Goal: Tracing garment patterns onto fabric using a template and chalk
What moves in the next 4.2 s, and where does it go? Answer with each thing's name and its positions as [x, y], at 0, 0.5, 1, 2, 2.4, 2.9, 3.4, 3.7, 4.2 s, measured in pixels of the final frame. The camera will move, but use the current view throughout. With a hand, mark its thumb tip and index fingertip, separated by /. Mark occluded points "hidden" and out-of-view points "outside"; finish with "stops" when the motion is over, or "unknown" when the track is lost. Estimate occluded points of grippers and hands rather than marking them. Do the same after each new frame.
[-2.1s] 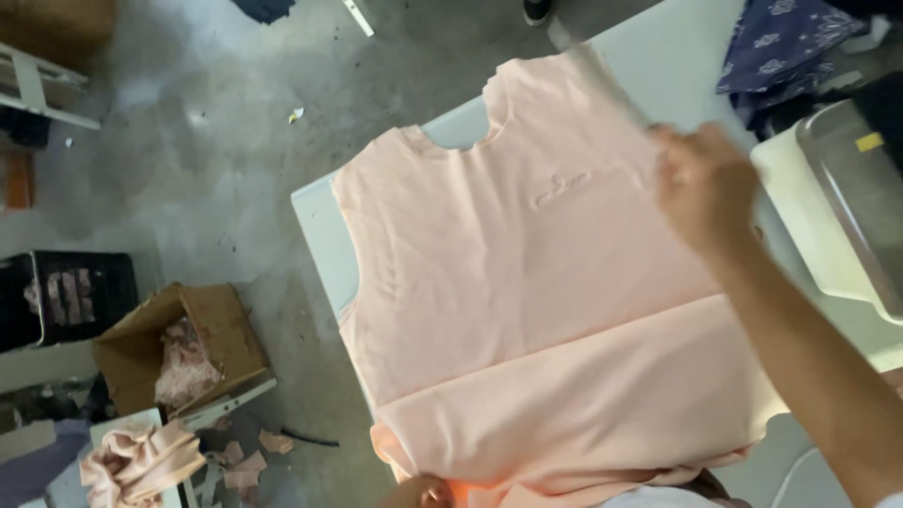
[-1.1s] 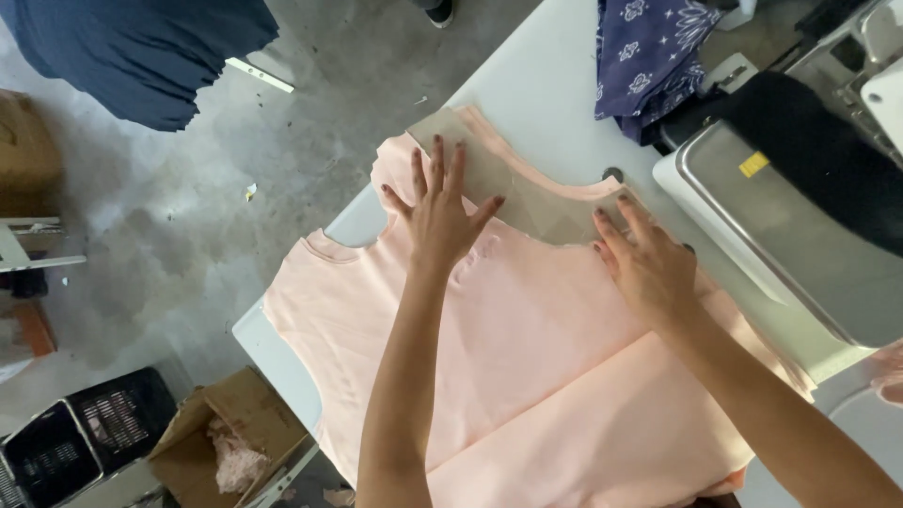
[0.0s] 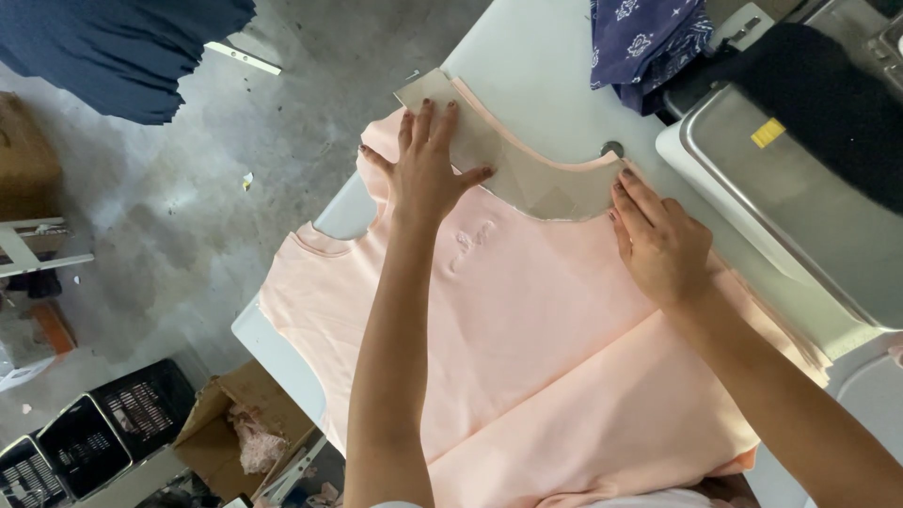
curved cardboard pattern template: [505, 171] [506, 169] [513, 169] [535, 185] [543, 183] [548, 185] [563, 181] [557, 179] [549, 171]
white tailor's chalk: hidden hidden hidden [656, 241] [572, 230] [527, 192] [478, 152] [440, 137] [441, 45]
left hand: [490, 176]/[454, 107] [493, 177]/[459, 108] [498, 175]/[459, 104] [576, 226]/[483, 140] [583, 214]/[484, 135] [586, 217]/[488, 133] [588, 217]/[508, 132] [581, 221]/[528, 159] [590, 214]/[497, 132]
right hand: [615, 209]/[618, 187] [611, 213]/[617, 195] [612, 203]/[624, 188] [649, 246]/[617, 210] [605, 237]/[568, 229] [665, 205]/[635, 206] [480, 153]/[463, 130] [437, 139]/[428, 130] [443, 58]/[447, 43]

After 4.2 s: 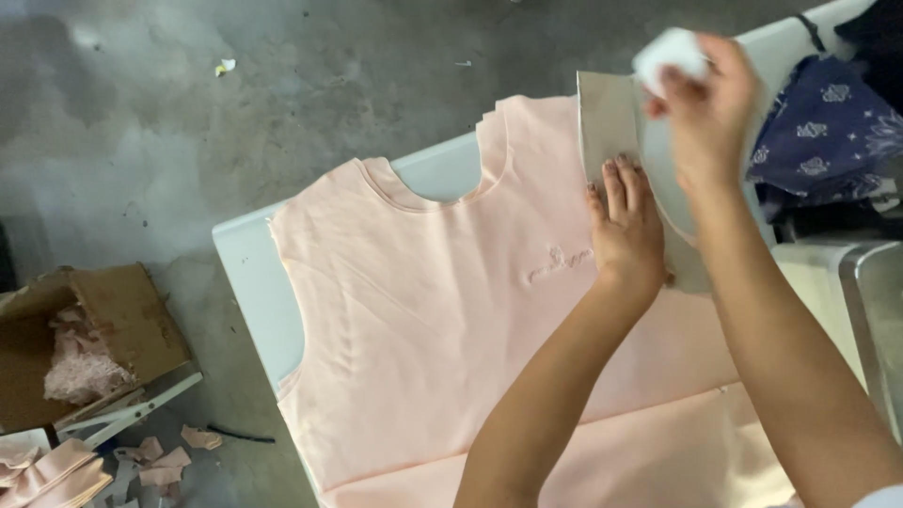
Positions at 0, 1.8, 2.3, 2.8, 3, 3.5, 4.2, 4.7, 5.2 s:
curved cardboard pattern template: [660, 226] [631, 218] [584, 214] [313, 338] [308, 328] [309, 320] stops
white tailor's chalk: [669, 61] hidden [650, 261] [350, 365] [348, 346] [344, 336] stops
left hand: [670, 281]/[637, 166] [414, 390]/[369, 367] [353, 311]/[319, 272] [291, 350]/[247, 267] [303, 378]/[279, 288] [321, 377]/[283, 282] [313, 376]/[281, 278] stops
right hand: [661, 73]/[676, 63] [606, 248]/[672, 212] [616, 245]/[622, 244] [327, 364]/[328, 312] [325, 349]/[327, 298] [321, 345]/[320, 291] [317, 344]/[320, 291] [327, 341]/[322, 287] [331, 341]/[320, 291]

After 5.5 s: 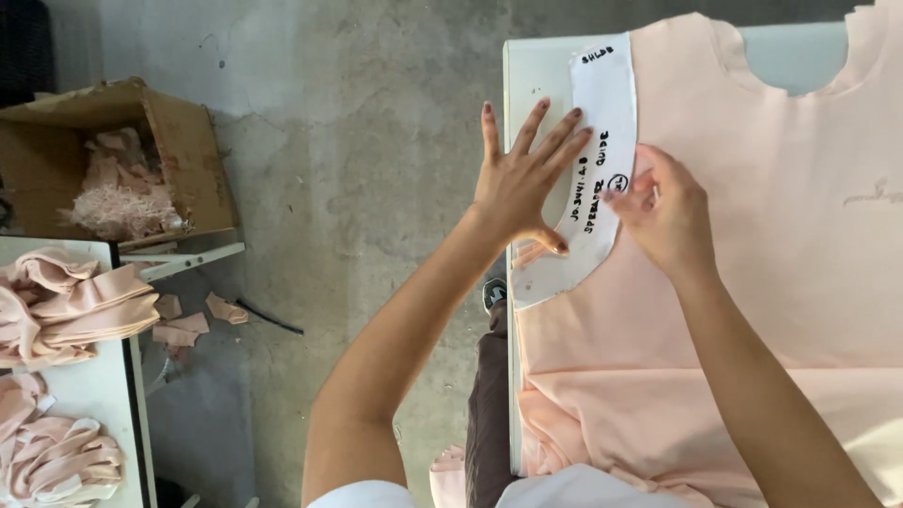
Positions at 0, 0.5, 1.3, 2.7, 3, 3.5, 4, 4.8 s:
curved cardboard pattern template: [598, 183] [601, 183] [594, 188] [599, 183] [601, 179] [600, 176] [599, 178] [789, 242]
white tailor's chalk: [647, 199] [667, 170] [661, 148] [640, 6] [651, 102] hidden hidden hidden
left hand: [563, 255]/[589, 130] [557, 254]/[592, 131] [556, 257]/[585, 136] [561, 205]/[613, 144] [555, 222]/[617, 138] [549, 241]/[617, 137] [547, 228]/[614, 136] [768, 317]/[751, 296]
right hand: [602, 196]/[632, 151] [636, 154]/[640, 150] [626, 158]/[640, 141] [634, 9]/outside [672, 94]/[659, 93] [640, 206]/[635, 214] [547, 300]/[528, 308] [781, 288]/[768, 283]

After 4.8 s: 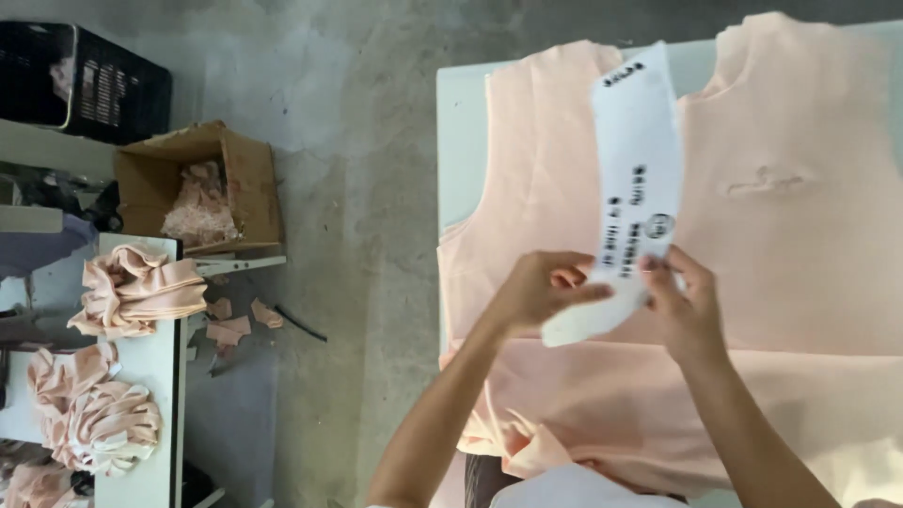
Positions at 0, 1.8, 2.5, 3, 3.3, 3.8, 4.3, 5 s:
curved cardboard pattern template: [635, 219] [820, 190] [820, 224] [876, 185] [867, 169] [878, 172] [886, 171] [901, 162]
pink embroidered shirt panel: hidden [679, 254] [729, 246] outside stops
left hand: [604, 276]/[597, 261] [558, 356]/[546, 354] [861, 44]/[867, 34] outside outside [901, 151]/outside outside outside
right hand: [645, 264]/[640, 262] [832, 226]/[827, 221] [812, 269]/[818, 247] [897, 254]/outside outside outside outside outside

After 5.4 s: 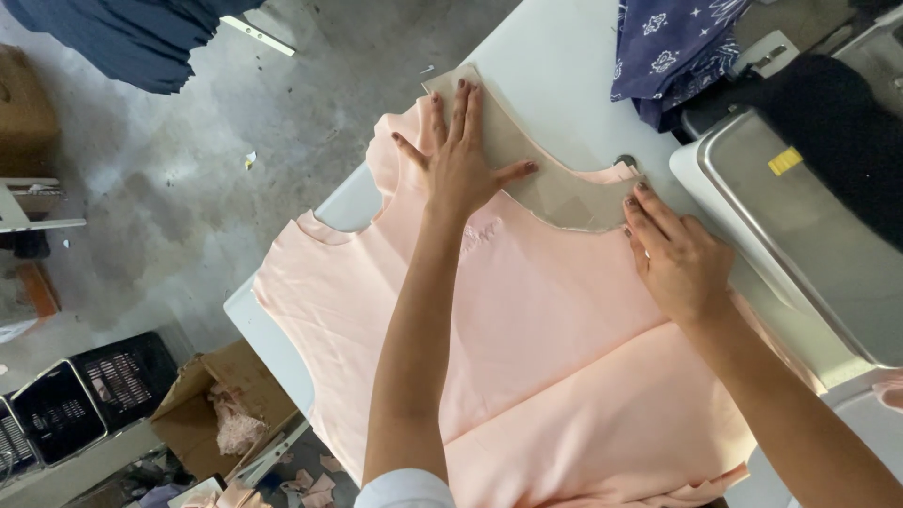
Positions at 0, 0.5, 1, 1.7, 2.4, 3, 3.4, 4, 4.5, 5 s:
curved cardboard pattern template: [536, 183] [535, 184] [550, 186] [551, 187] [553, 183] [557, 184] [557, 181] [524, 173] [511, 145] [509, 180]
white tailor's chalk: hidden hidden hidden [585, 236] [644, 216] [455, 128] [418, 73] [561, 191] [488, 171] [451, 233]
left hand: [537, 166]/[470, 86] [539, 163]/[471, 85] [589, 229]/[498, 134] [594, 218]/[496, 130] [592, 220]/[498, 130] [595, 225]/[521, 151] [594, 217]/[502, 135] [513, 179]/[489, 131] [484, 153]/[463, 110] [456, 195]/[427, 158]
right hand: [641, 218]/[629, 202] [642, 217]/[630, 201] [644, 232]/[633, 207] [613, 234]/[586, 227] [681, 227]/[645, 206] [453, 130]/[440, 118] [416, 68]/[406, 51] [562, 196]/[561, 170] [495, 177]/[487, 162] [529, 204]/[539, 172]

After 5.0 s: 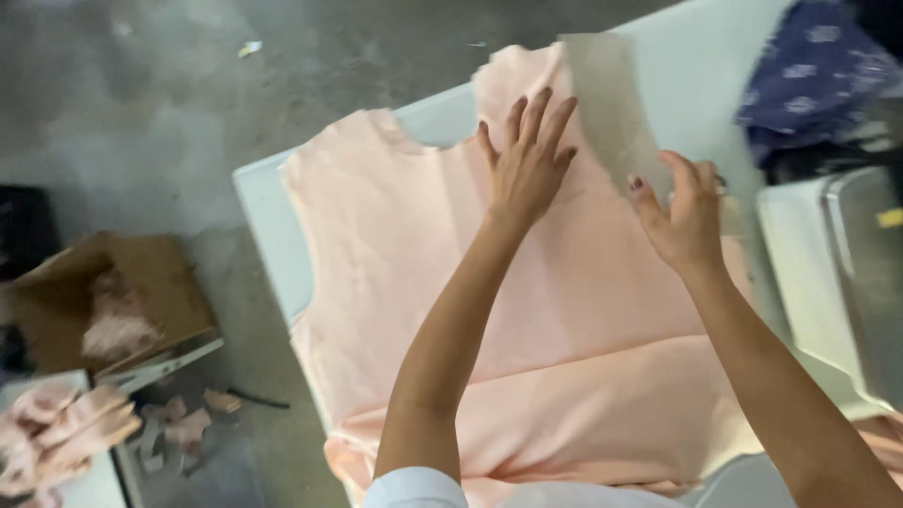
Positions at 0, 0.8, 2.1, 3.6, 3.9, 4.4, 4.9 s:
curved cardboard pattern template: [626, 155] [413, 222] [321, 259] [317, 251] [316, 253] stops
white tailor's chalk: [552, 183] [463, 257] [361, 275] [341, 195] [341, 187] [314, 119] [326, 236]
left hand: [563, 151]/[563, 101] [260, 258]/[219, 224] [319, 331]/[298, 244] [310, 315]/[321, 239] [302, 295]/[320, 240] [296, 291]/[318, 237] [295, 300]/[315, 238]
right hand: [639, 183]/[657, 158] [437, 254]/[449, 189] [340, 281]/[339, 228] [340, 203]/[343, 189] [344, 191]/[341, 181] [311, 125]/[312, 116] [335, 228]/[326, 235]

